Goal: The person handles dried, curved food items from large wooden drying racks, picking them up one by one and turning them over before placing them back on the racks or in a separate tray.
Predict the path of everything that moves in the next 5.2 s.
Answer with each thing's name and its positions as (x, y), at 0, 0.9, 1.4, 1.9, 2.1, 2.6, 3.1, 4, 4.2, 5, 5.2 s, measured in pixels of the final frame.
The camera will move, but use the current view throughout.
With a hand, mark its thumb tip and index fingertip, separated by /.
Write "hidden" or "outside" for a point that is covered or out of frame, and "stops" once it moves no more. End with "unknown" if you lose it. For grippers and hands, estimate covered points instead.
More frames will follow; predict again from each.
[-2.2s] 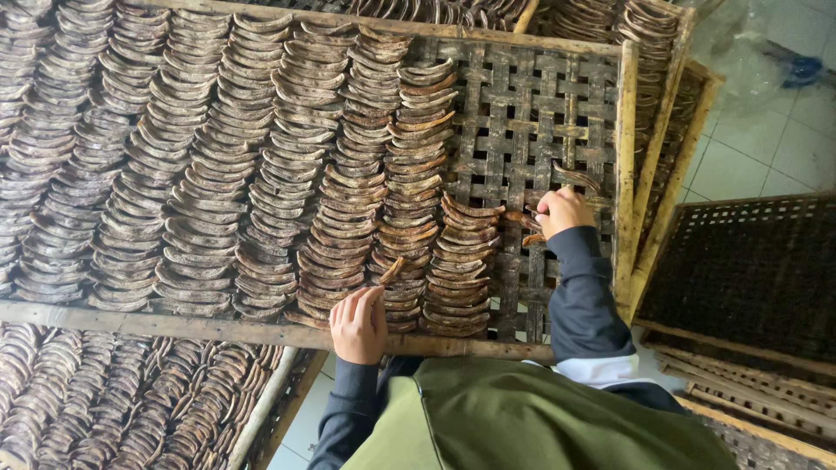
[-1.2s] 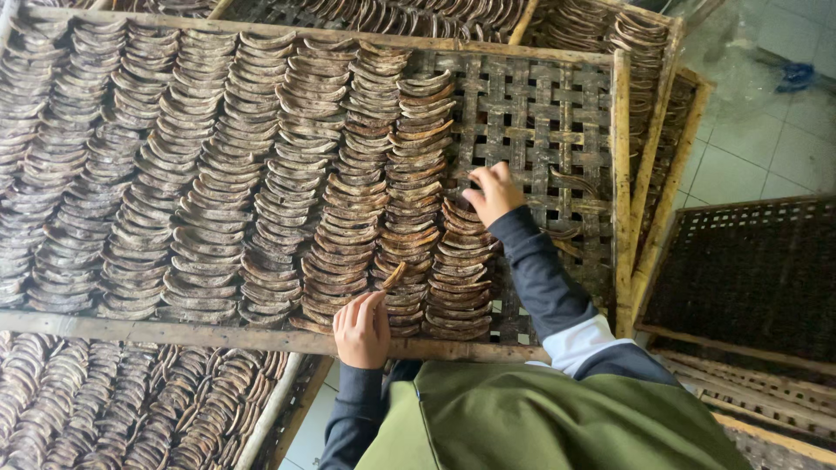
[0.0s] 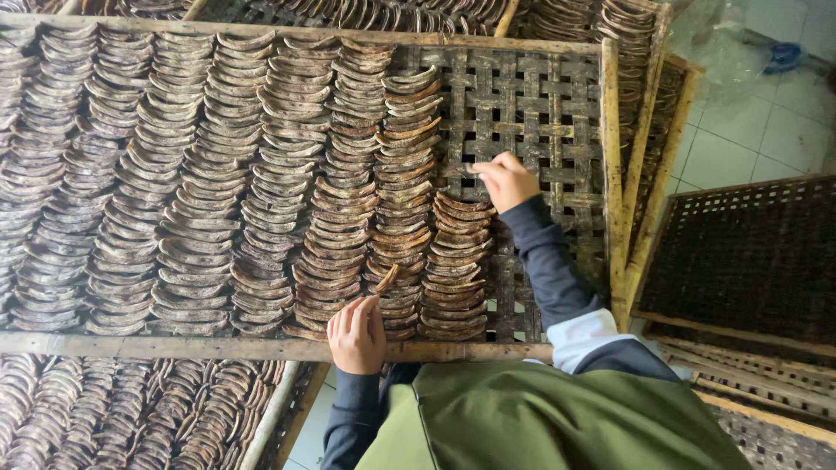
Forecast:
curved brown dried banana slice: (481, 170) (467, 198) (467, 198) (467, 198) (467, 198) hidden hidden hidden hidden hidden hidden
orange-brown dried banana slices: (534, 239) (534, 239) (535, 228) (551, 198) (534, 179) (469, 170) (469, 180) (464, 177) (463, 177) (465, 184) (465, 184)
right hand: (484, 173)/(481, 168) (538, 209)/(535, 189) (539, 235)/(545, 224) (550, 192)/(553, 181) (535, 163)/(545, 157) (484, 164)/(494, 155) (478, 180)/(476, 163) (450, 190)/(452, 183) (452, 191)/(452, 184) (479, 177)/(478, 169) (508, 201)/(511, 189)

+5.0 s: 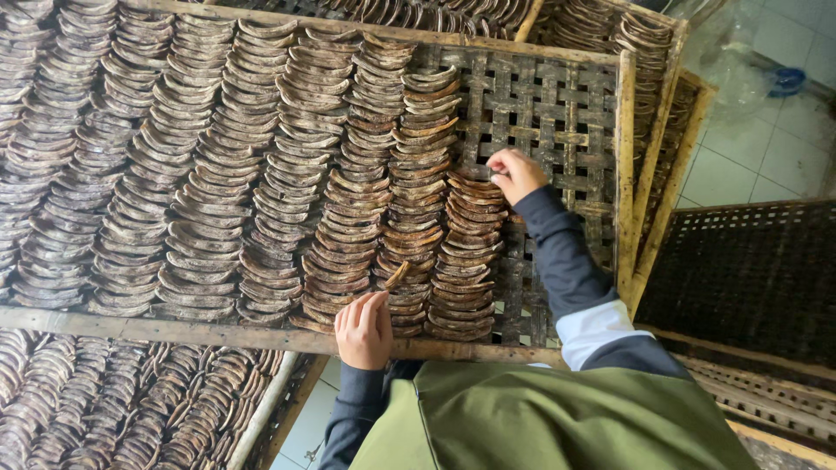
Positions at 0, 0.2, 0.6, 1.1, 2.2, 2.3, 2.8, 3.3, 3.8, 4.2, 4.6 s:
large woven bamboo drying tray: (310, 178) (310, 178) (310, 178) (310, 178) (310, 178) (310, 178) (310, 178) (310, 178) (283, 202) (287, 211) (305, 223)
long orange dried banana slice: (515, 218) (515, 218) (533, 175) (467, 177) (467, 173) (467, 173) hidden hidden hidden hidden hidden
small golden dried banana slice: (395, 275) (395, 274) (398, 275) (390, 277) (472, 160) (470, 164) (465, 171) (464, 179) stops
left hand: (384, 302)/(382, 291) (384, 301)/(382, 291) (383, 302)/(383, 292) (381, 298)/(374, 273) (379, 298)/(377, 281) (380, 298)/(377, 281) (374, 294)/(370, 282) (366, 294)/(360, 285) (361, 287)/(356, 277) (351, 308)/(346, 298) (456, 388)/(402, 389)
right hand: (491, 176)/(490, 168) (519, 201)/(522, 190) (527, 172)/(532, 157) (481, 174)/(480, 172) (480, 157)/(485, 149) (478, 160)/(485, 154) (472, 163)/(478, 160) (513, 155)/(523, 140) (583, 235)/(599, 232) (578, 257)/(595, 263) (570, 296)/(594, 299)

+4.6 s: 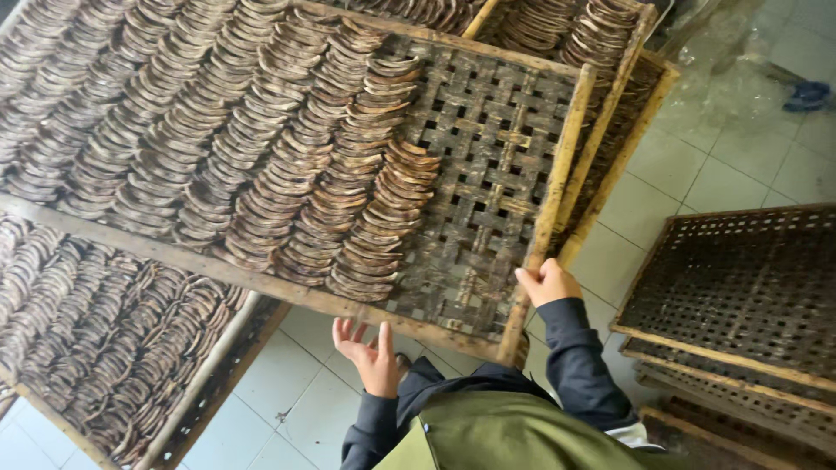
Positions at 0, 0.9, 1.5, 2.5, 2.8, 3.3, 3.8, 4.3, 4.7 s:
large woven bamboo drying tray: (268, 150) (298, 129) stops
handful of dried banana slices: hidden (641, 22) (607, 26) (605, 40) (596, 48) (590, 60) (548, 130) (527, 201) (518, 209)
pale dried banana slice: hidden hidden hidden hidden hidden hidden hidden (510, 167) (466, 133)
left hand: (385, 327)/(338, 318) (416, 355)/(391, 365) (428, 347)/(410, 358) (503, 206)/(478, 202) (527, 178)/(504, 170) (552, 169)/(535, 161) (546, 160)/(499, 164) (496, 210)/(467, 216) (495, 221)/(460, 230)
right hand: (517, 272)/(542, 280) (626, 141)/(629, 144) (588, 65)/(614, 8) (582, 76)/(608, 45) (581, 78)/(599, 44) (593, 81)/(597, 67) (536, 181)/(517, 154) (505, 171)/(497, 166) (468, 141)/(457, 135)

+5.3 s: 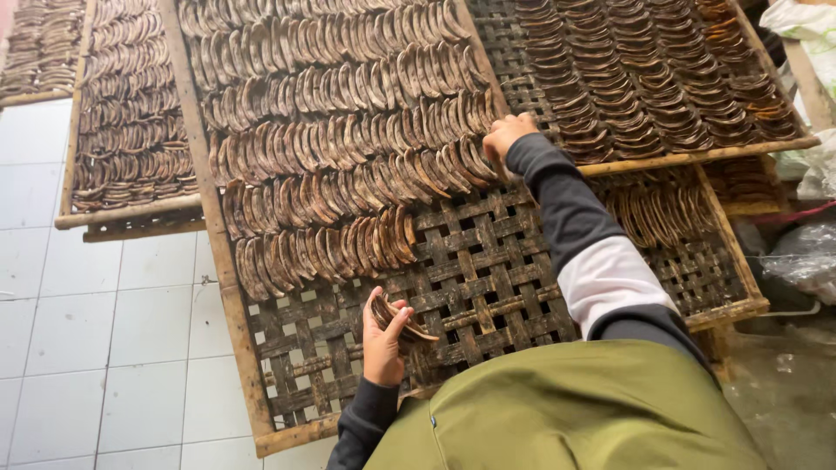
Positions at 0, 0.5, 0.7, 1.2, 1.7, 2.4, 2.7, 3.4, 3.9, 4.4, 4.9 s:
handful of dried banana slices: (398, 320) (414, 310) (420, 310) (432, 292) (429, 290) (419, 312) (420, 316) (419, 317) (432, 297) (423, 295) (423, 304)
pale dried banana slice: (494, 146) (495, 157) (491, 158) (500, 165) (500, 165) (500, 165) (500, 165) hidden hidden hidden hidden
thin curved dried banana slice: hidden hidden hidden hidden (453, 282) (534, 196) (525, 154) (506, 160) (522, 165) (522, 165) hidden
tan dried banana slice: hidden hidden hidden hidden hidden hidden hidden hidden hidden (440, 289) (512, 155)
left hand: (403, 312)/(379, 288) (419, 303)/(393, 277) (427, 301)/(401, 273) (423, 281)/(406, 256) (442, 295)/(414, 261) (425, 302)/(399, 277) (427, 306)/(401, 279) (422, 305)/(397, 280) (426, 284)/(409, 262) (438, 299)/(408, 266) (423, 299)/(398, 275)
right hand: (509, 159)/(493, 158) (491, 161)/(501, 145) (491, 165)/(493, 150) (474, 191)/(480, 182) (457, 300)/(440, 277) (534, 200)/(535, 190) (524, 152)/(528, 145) (504, 166)/(510, 162) (469, 250)/(471, 238) (451, 302)/(442, 278) (532, 165)/(547, 154)

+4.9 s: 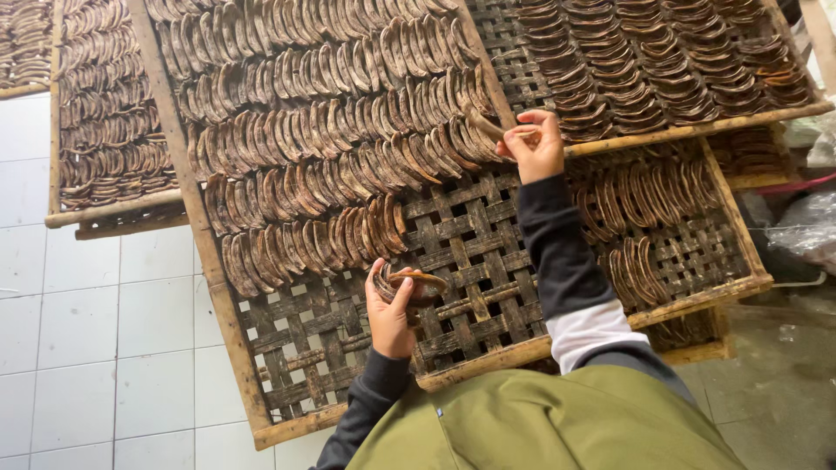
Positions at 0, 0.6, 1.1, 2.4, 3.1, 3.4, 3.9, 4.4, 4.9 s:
handful of dried banana slices: (408, 286) (415, 286) (411, 281) (402, 270) (387, 281) (383, 281) (382, 263) (377, 243) (388, 254)
tan dried banana slice: (487, 127) (502, 143) stops
brown dried banana slice: hidden hidden hidden (409, 258) (393, 219) (397, 219) (394, 212) stops
brown dried banana slice: hidden hidden hidden hidden hidden hidden hidden (412, 237) (432, 215)
left hand: (406, 281)/(381, 258) (413, 282)/(389, 260) (407, 274)/(386, 254) (402, 263)/(380, 243) (386, 270)/(370, 254) (382, 271)/(366, 255) (357, 261)/(356, 237) (393, 239)/(379, 216) (406, 246)/(390, 229)
right hand: (509, 135)/(524, 123) (503, 150)/(507, 148) (428, 226)/(432, 209) (431, 269)/(428, 239) (388, 206)/(388, 194) (389, 201)/(395, 180) (397, 268)/(396, 235) (434, 232)/(419, 228) (427, 196)/(427, 187)

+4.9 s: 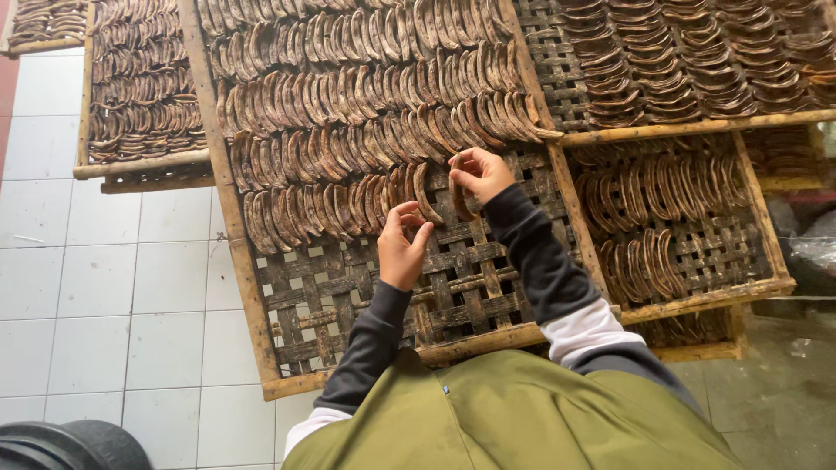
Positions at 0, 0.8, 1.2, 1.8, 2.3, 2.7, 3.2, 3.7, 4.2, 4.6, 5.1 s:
handful of dried banana slices: (410, 228) hidden hidden (440, 161) hidden hidden hidden hidden hidden hidden hidden
brown dried banana slice: (457, 195) (434, 200) (438, 202) hidden hidden hidden hidden hidden hidden hidden hidden
handful of dark dried banana slices: (657, 264) (657, 264) (657, 264) (657, 264) (657, 264) (657, 264) (654, 251) (639, 255) (636, 259) (503, 246) (459, 224)
left hand: (429, 222)/(415, 203) (438, 167)/(427, 150) (434, 170)/(431, 153) (456, 164)/(445, 133) (462, 220)/(439, 192) (462, 217)/(458, 205) (474, 216)/(458, 202) (468, 227)/(458, 212) (495, 245)/(487, 230) (510, 253)/(511, 240) (476, 238)/(467, 216)
right hand: (454, 174)/(454, 165) (438, 209)/(439, 192) (442, 211)/(446, 200) (466, 195)/(463, 190) (458, 166)/(463, 161) (443, 168)/(444, 165) (653, 245)/(683, 239) (642, 266)/(661, 264) (626, 268)/(647, 261) (516, 266)/(522, 239) (504, 254)/(501, 233)

